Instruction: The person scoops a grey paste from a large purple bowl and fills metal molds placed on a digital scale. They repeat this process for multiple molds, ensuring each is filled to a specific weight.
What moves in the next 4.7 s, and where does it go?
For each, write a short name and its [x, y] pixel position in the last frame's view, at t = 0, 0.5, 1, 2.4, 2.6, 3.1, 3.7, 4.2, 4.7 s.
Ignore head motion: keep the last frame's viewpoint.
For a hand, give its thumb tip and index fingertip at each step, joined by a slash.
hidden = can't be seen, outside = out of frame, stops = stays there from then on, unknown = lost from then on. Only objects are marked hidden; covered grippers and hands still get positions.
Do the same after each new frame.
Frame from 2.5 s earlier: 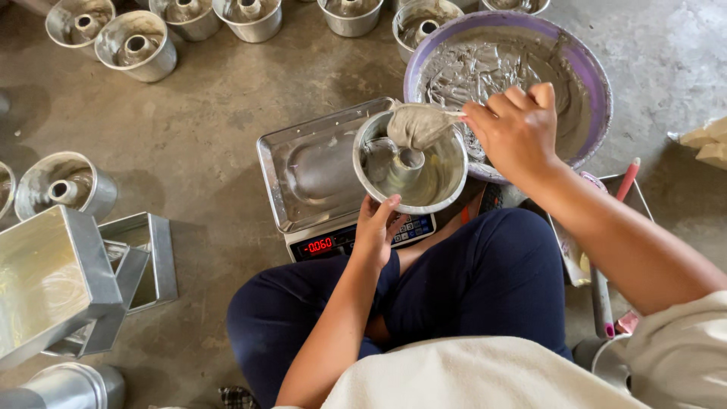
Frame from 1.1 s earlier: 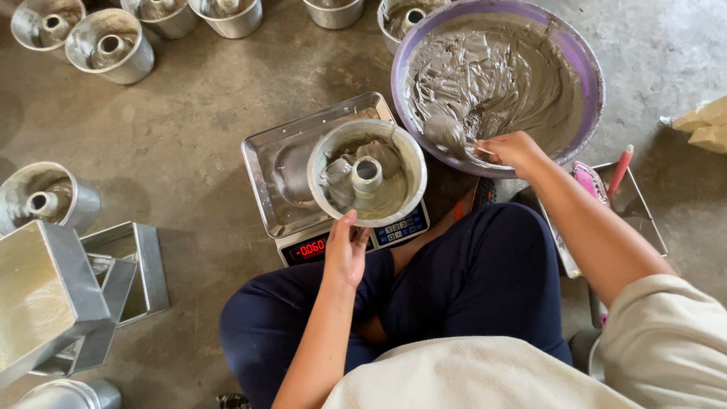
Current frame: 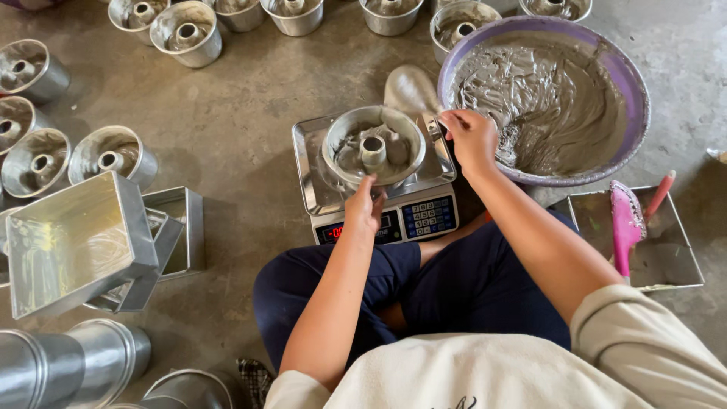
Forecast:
white plastic scoop spoon: [420, 100] [573, 156] [560, 163] [381, 170] [441, 115] [514, 163] [376, 161] [366, 147] [366, 152]
round metal tube mold: [374, 149] [380, 147] [380, 147] [388, 148] [388, 147] [383, 149] [389, 154] stops
left hand: [374, 177]/[376, 181] [342, 212]/[334, 201] [328, 211]/[320, 201] [379, 196]/[367, 183] [370, 201]/[360, 187] [343, 206]/[337, 193] [355, 178]/[349, 168] [357, 181]/[350, 169] [363, 183]/[355, 171]
right hand: [442, 116]/[443, 116] [611, 173]/[599, 164] [601, 183]/[586, 173] [406, 176]/[404, 169] [480, 141]/[476, 137] [535, 160]/[541, 163] [383, 151]/[383, 148] [371, 132]/[377, 123] [373, 146]/[375, 131]

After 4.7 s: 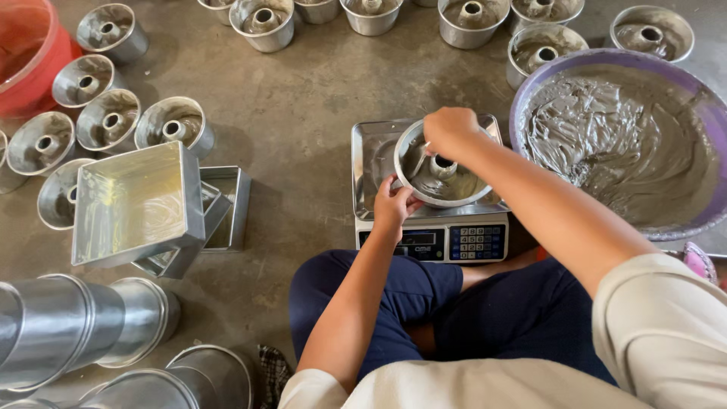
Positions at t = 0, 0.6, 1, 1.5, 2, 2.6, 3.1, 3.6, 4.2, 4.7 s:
white plastic scoop spoon: [420, 159] [435, 126] [389, 144] [403, 138] [402, 132] [429, 133] [474, 105] [376, 90] [354, 110] [343, 175]
round metal tube mold: [444, 164] [435, 168] [426, 169] [417, 164] [425, 161] [425, 162] [396, 128] [260, 118] [189, 124] [189, 124]
left hand: [409, 188]/[402, 175] [391, 186]/[388, 181] [381, 155]/[379, 150] [369, 161]/[368, 159] [380, 165]/[370, 158] [382, 158]/[371, 155] [364, 161]/[361, 161] [272, 142]/[272, 139] [218, 121]/[222, 120] [324, 247]/[314, 230]
right hand: [429, 153]/[433, 139] [444, 103]/[448, 102] [405, 147]/[402, 133] [415, 143]/[412, 135] [430, 125]/[432, 121] [443, 130]/[445, 129] [510, 136]/[507, 123] [409, 118]/[398, 118] [383, 140]/[378, 142] [367, 209]/[359, 208]

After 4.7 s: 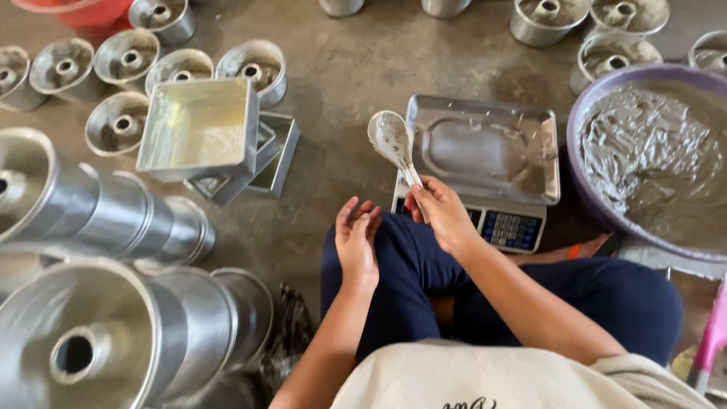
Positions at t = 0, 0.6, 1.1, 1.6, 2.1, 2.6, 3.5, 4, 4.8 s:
white plastic scoop spoon: [396, 148] [346, 193] [348, 193] [356, 189] [374, 176] [379, 176] [274, 116] [373, 112] [589, 179]
round metal tube mold: [82, 347] [82, 347] [65, 339] [94, 308] [143, 225] [183, 184] [173, 195] [251, 181] [499, 267]
tall stack of metal tube molds: [195, 327] [195, 327] [202, 312] [216, 293] [242, 240] [260, 213] [241, 225] stops
left hand: [363, 215]/[356, 198] [264, 331]/[270, 324] [254, 327]/[259, 320] [265, 318]/[264, 313] [284, 276]/[282, 272] [298, 256]/[303, 250] [58, 275]/[81, 222] [167, 243]/[154, 202] [406, 251]/[424, 243]
right hand: [414, 185]/[405, 183] [371, 233]/[364, 227] [372, 234]/[365, 228] [378, 229]/[372, 223] [394, 216]/[387, 210] [398, 215]/[390, 210] [288, 130]/[277, 151] [376, 146]/[360, 160] [568, 230]/[552, 235]

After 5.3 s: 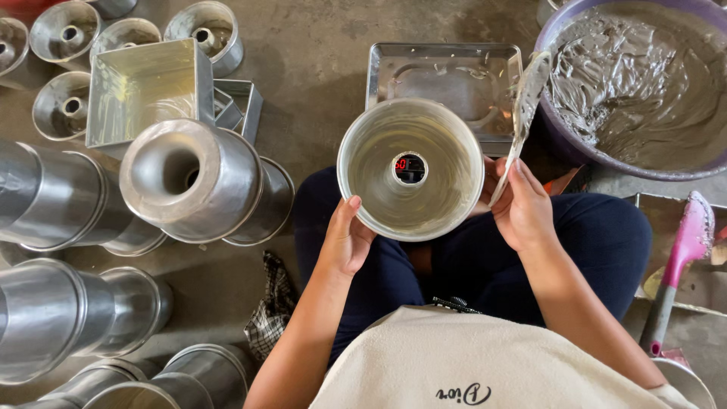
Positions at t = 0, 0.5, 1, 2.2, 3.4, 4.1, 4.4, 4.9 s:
white plastic scoop spoon: [525, 111] [535, 113] [571, 99] [570, 91] [597, 117] [563, 119] [635, 44] [597, 46]
round metal tube mold: [410, 169] [416, 170] [413, 144] [411, 110] [447, 107] [451, 105] [493, 113] [547, 119]
left hand: [355, 197]/[369, 183] [368, 196]/[376, 179] [362, 166]/[385, 159] [366, 130]/[386, 124] [401, 127]/[413, 130] [411, 123]/[413, 124] [447, 120]/[449, 124] [497, 112]/[494, 120]
right hand: [516, 162]/[501, 173] [526, 160]/[510, 172] [570, 147]/[555, 150] [572, 129]/[560, 134] [640, 133]/[633, 130] [584, 131]/[583, 136] [631, 81]/[635, 72] [687, 29]/[672, 32]

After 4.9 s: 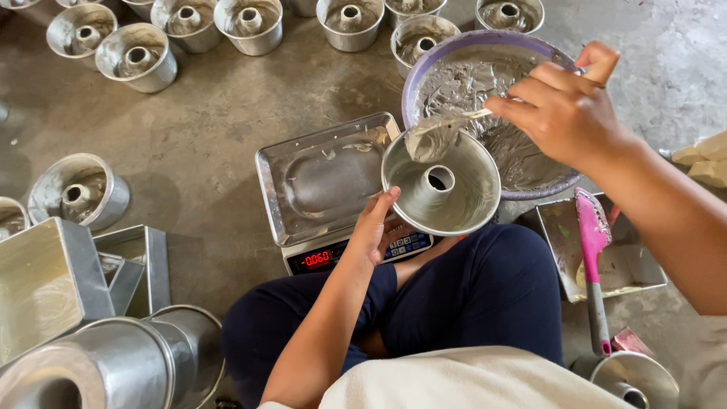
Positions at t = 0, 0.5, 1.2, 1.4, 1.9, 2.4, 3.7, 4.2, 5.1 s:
white plastic scoop spoon: [445, 130] [465, 107] [477, 170] [463, 142] [432, 123] [482, 81] [408, 135] [387, 125] [534, 166]
round metal tube mold: [440, 181] [429, 182] [366, 180] [376, 182] [414, 174] [407, 177] [378, 176] [352, 176] [353, 170]
left hand: [393, 190]/[397, 190] [392, 200]/[391, 199] [336, 219]/[338, 209] [344, 214]/[349, 207] [390, 207]/[374, 200] [377, 209]/[384, 203] [360, 212]/[350, 206] [340, 204]/[339, 201] [283, 233]/[277, 222]
right hand: [506, 105]/[496, 109] [509, 116]/[505, 113] [499, 172]/[502, 170] [485, 154]/[483, 156] [471, 123]/[475, 125] [506, 111]/[499, 109] [440, 134]/[445, 134] [410, 146]/[403, 148] [572, 186]/[577, 189]

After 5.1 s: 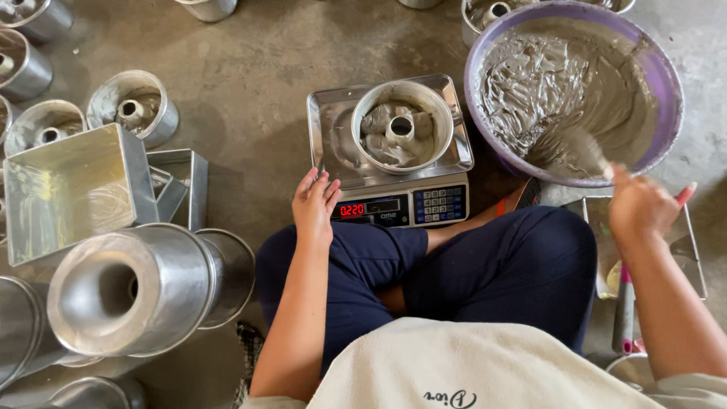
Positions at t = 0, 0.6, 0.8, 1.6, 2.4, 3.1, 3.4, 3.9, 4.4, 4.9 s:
white plastic scoop spoon: [586, 153] [417, 139] [393, 144] [597, 159] [416, 152] [408, 109] [405, 92] [393, 91] [385, 98] [393, 101]
round metal tube mold: [401, 127] [409, 131] [404, 128] [406, 124] [406, 130] [410, 137] [395, 133] [389, 130] [382, 133] [380, 133]
left hand: [324, 179]/[317, 169] [379, 164]/[375, 161] [394, 167]/[386, 166] [315, 187]/[311, 175] [368, 158]/[362, 148] [364, 134]/[367, 130] [375, 176]/[366, 167] [353, 158]/[348, 153] [338, 151]/[334, 151] [342, 155]/[338, 154]
right hand: [624, 179]/[628, 184] [472, 148]/[455, 148] [429, 152]/[416, 144] [633, 183]/[627, 169] [449, 136]/[440, 142] [385, 132]/[389, 129] [416, 72]/[425, 57] [400, 75]/[410, 71] [395, 83]/[407, 81] [412, 93]/[413, 94]

